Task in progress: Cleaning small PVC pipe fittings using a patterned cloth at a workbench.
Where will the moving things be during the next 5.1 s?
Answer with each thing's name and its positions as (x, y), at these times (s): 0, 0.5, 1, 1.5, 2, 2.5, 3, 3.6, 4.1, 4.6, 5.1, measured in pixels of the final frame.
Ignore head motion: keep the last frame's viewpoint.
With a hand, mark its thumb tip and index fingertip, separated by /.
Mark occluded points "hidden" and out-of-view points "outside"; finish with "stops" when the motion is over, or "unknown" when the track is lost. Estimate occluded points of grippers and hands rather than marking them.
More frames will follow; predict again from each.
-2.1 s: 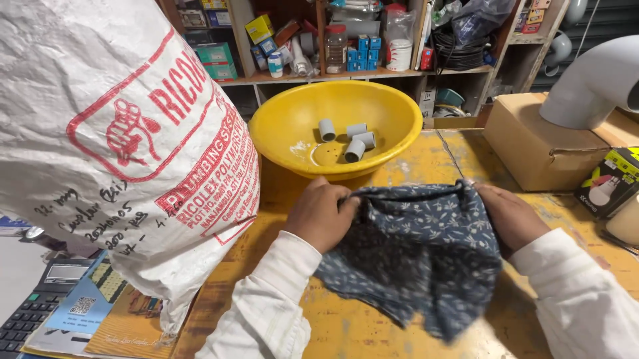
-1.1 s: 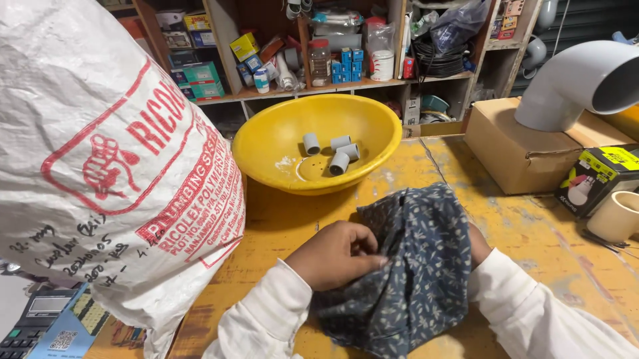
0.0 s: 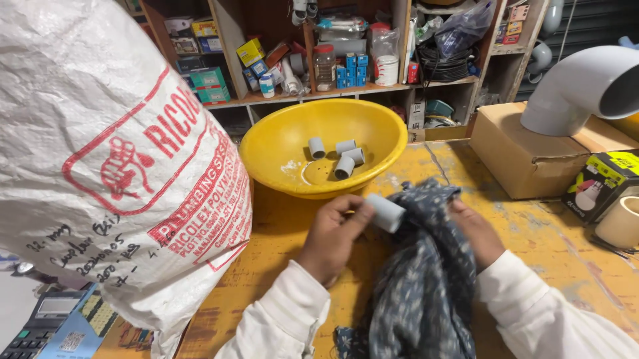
dark blue floral patterned cloth: (424, 274) (434, 276) (409, 256) (381, 250) (404, 276) (417, 282) (402, 277) (398, 283) (407, 284) (390, 275) (392, 276)
small gray PVC coupler: (383, 212) (369, 223) (355, 224) (344, 225) (375, 247) (377, 240) (376, 246) (375, 254) (364, 239) (367, 241) (371, 243)
left hand: (370, 210)/(375, 212) (349, 202)/(364, 209) (402, 238)/(406, 226) (326, 214)/(340, 209) (353, 213)/(381, 216) (352, 208)/(379, 220) (370, 219)/(391, 224) (368, 227)/(382, 232) (347, 203)/(370, 221) (361, 208)/(376, 234) (349, 208)/(376, 232)
right hand: (449, 214)/(436, 220) (455, 197)/(449, 203) (417, 223)/(409, 202) (375, 281)/(367, 266) (412, 245)/(403, 230) (426, 232)/(427, 219) (401, 256)/(398, 243) (402, 262)/(396, 247) (412, 231)/(414, 223) (390, 260)/(388, 251) (396, 263)/(395, 254)

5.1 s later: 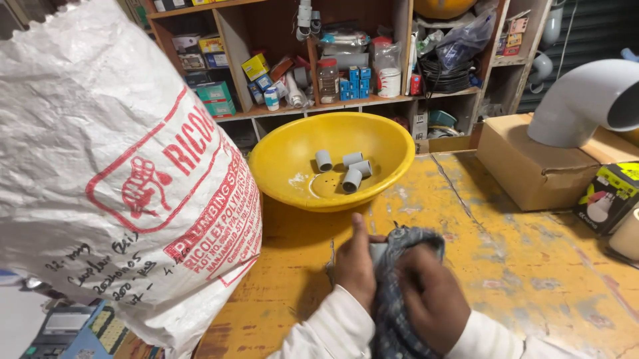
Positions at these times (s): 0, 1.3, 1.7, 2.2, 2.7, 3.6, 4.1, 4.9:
dark blue floral patterned cloth: (399, 289) (421, 278) (436, 270) (417, 281) (410, 287) (416, 299) (423, 281) (408, 293)
small gray PVC coupler: (377, 255) (368, 246) (374, 240) (387, 237) (394, 255) (377, 220) (389, 235) (380, 226)
left hand: (355, 220)/(383, 244) (338, 207)/(368, 222) (369, 228)/(372, 220) (376, 217)/(375, 235) (404, 236)/(389, 238) (362, 216)/(369, 201) (368, 216)/(384, 227) (358, 220)/(373, 205)
right hand: (403, 276)/(403, 267) (442, 236)/(441, 230) (483, 203)/(461, 216) (408, 284)/(409, 239) (391, 316)/(412, 290) (426, 264)/(404, 254) (410, 278)/(406, 247) (420, 272)/(415, 275)

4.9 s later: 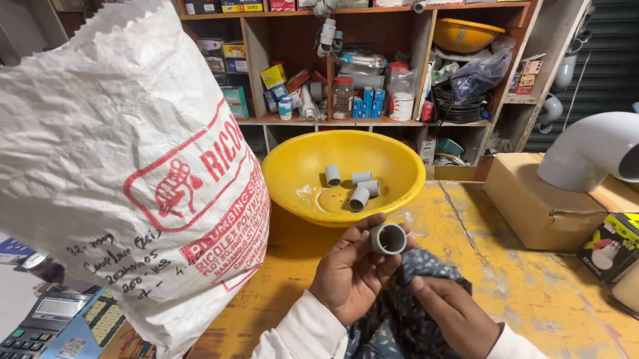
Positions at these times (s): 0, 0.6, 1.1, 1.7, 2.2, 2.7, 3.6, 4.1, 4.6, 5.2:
dark blue floral patterned cloth: (409, 309) (408, 304) (402, 308) (398, 313) (388, 336) (388, 336) (416, 307) (427, 304) (416, 289) (415, 306)
small gray PVC coupler: (388, 239) (380, 241) (402, 256) (389, 248) (405, 269) (409, 281) hidden hidden hidden hidden
small gray PVC coupler: (359, 198) (359, 198) (359, 198) (359, 198) (359, 198) (359, 198) (359, 198) (359, 198) (359, 198) (374, 221)
left hand: (367, 232)/(383, 219) (369, 232)/(374, 229) (410, 266)/(406, 246) (383, 236)/(385, 236) (403, 264)/(400, 258) (415, 274)/(406, 270) (421, 324)/(413, 306) (425, 314)/(416, 299) (422, 303)/(413, 292) (418, 314)/(416, 308)
right hand: (422, 289)/(416, 292) (415, 298)/(419, 256) (399, 320)/(413, 296) (398, 313)/(392, 285) outside/(376, 317) (410, 301)/(403, 265) (526, 307)/(536, 288) unknown

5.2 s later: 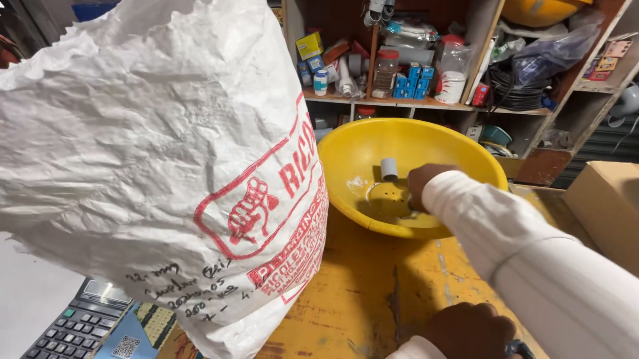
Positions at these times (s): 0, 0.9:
dark blue floral patterned cloth: (519, 349) outside
small gray PVC coupler: (445, 228) (490, 291)
left hand: (512, 352)/(501, 339) (517, 309)/(521, 287)
right hand: (416, 201)/(421, 194) (548, 330)/(531, 327)

